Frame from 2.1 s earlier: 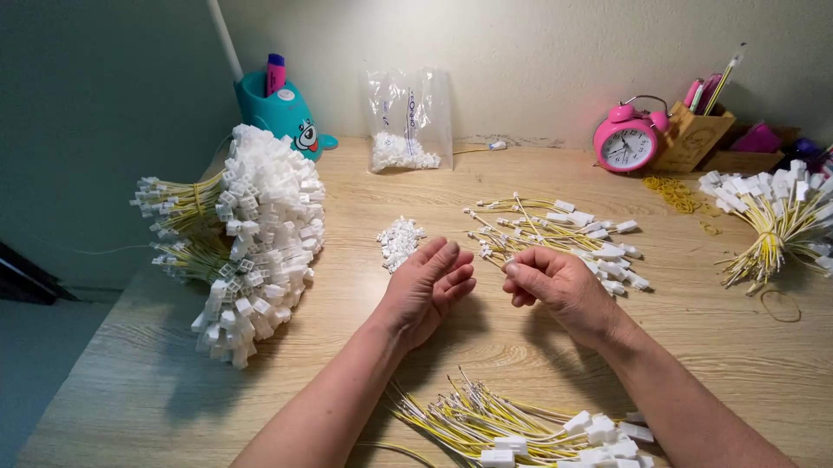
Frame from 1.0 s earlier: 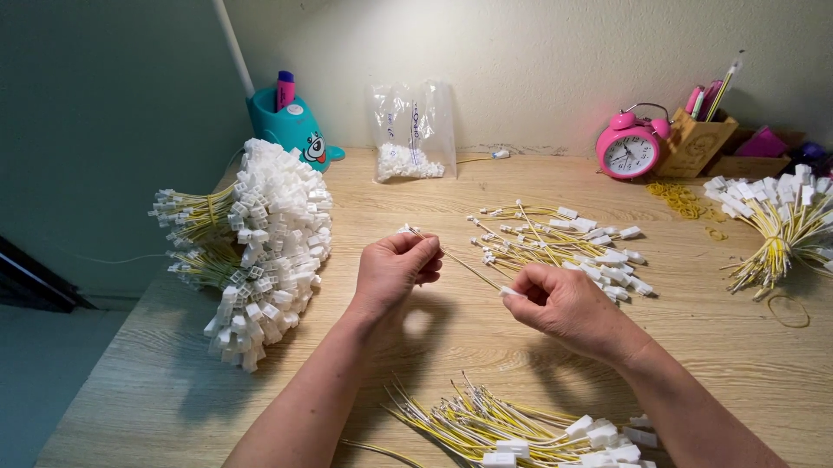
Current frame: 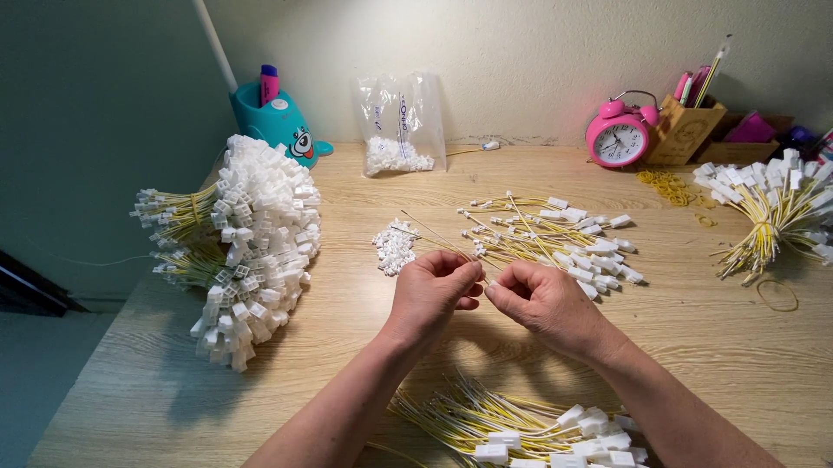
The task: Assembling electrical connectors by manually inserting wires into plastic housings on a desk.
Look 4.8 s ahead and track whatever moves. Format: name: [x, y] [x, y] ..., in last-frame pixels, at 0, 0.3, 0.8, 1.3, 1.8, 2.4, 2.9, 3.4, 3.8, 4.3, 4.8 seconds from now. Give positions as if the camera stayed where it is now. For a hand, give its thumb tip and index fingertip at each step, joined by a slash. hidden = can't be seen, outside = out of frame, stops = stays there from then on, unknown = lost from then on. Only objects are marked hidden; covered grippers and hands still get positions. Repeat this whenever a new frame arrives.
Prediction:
yellow and white wire pair with white plug: [453, 250] [458, 258] [466, 276] [476, 275] [488, 274] [474, 269] stops
left hand: [484, 266]/[475, 269] [466, 261]/[465, 258] [439, 249]/[439, 243] [459, 259]/[452, 254] [454, 256]/[449, 253] [446, 251]/[442, 261] [433, 244]/[441, 256] [448, 261]/[444, 261] [447, 258]/[445, 263] stops
right hand: [490, 293]/[497, 301] [486, 297]/[497, 302] [503, 315]/[503, 315] [455, 257]/[454, 267] [462, 261]/[467, 265] [466, 265]/[467, 268] [469, 260]/[469, 261] stops

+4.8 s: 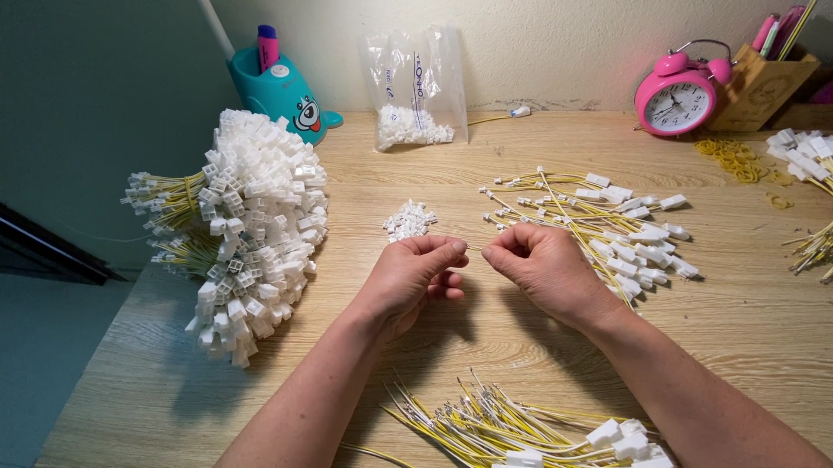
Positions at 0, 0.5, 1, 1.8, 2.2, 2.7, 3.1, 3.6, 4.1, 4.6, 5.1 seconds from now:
yellow and white wire pair with white plug: [498, 260] [496, 260] [498, 259] [497, 262] [554, 273] [546, 274] [553, 278] [551, 277] [552, 277] [531, 263] [535, 264]
left hand: [465, 242]/[463, 249] [427, 223]/[428, 223] [425, 249]/[427, 243] [435, 256]/[428, 249] [435, 249]/[430, 248] [471, 248]/[469, 239] [469, 254]/[474, 241] [469, 253]/[477, 239] [471, 249]/[473, 241] [475, 245]/[474, 243] [480, 247]/[476, 246]

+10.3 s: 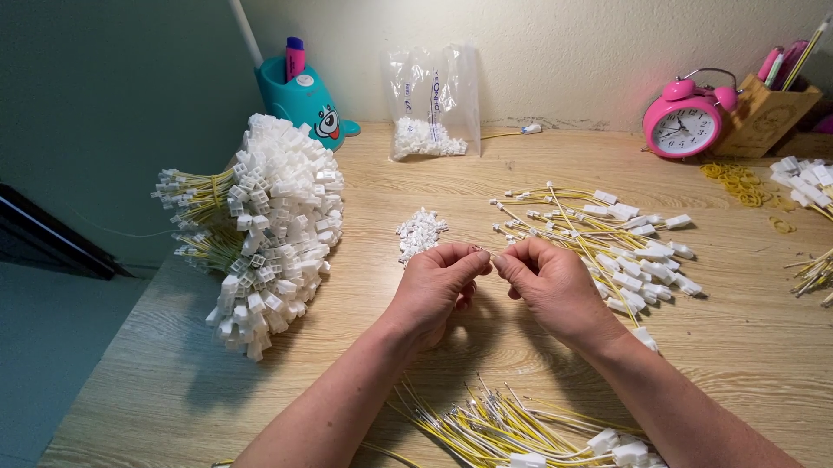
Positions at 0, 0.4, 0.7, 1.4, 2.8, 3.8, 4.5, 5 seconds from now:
left hand: [492, 251]/[485, 257] [490, 253]/[483, 256] [489, 252]/[482, 254] [492, 262]/[485, 259] [490, 253]/[481, 257] [464, 236]/[469, 236] stops

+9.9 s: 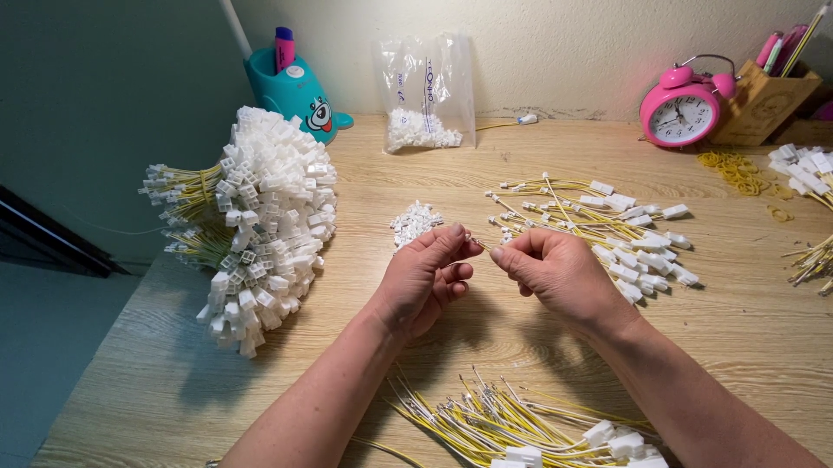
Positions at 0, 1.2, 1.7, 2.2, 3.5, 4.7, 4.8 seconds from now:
right hand: [495, 253]/[503, 261] [496, 250]/[503, 259] [496, 258]/[505, 263] [499, 261]/[502, 262] [498, 266]/[503, 266] [490, 269]/[492, 271] [492, 273]/[495, 274]

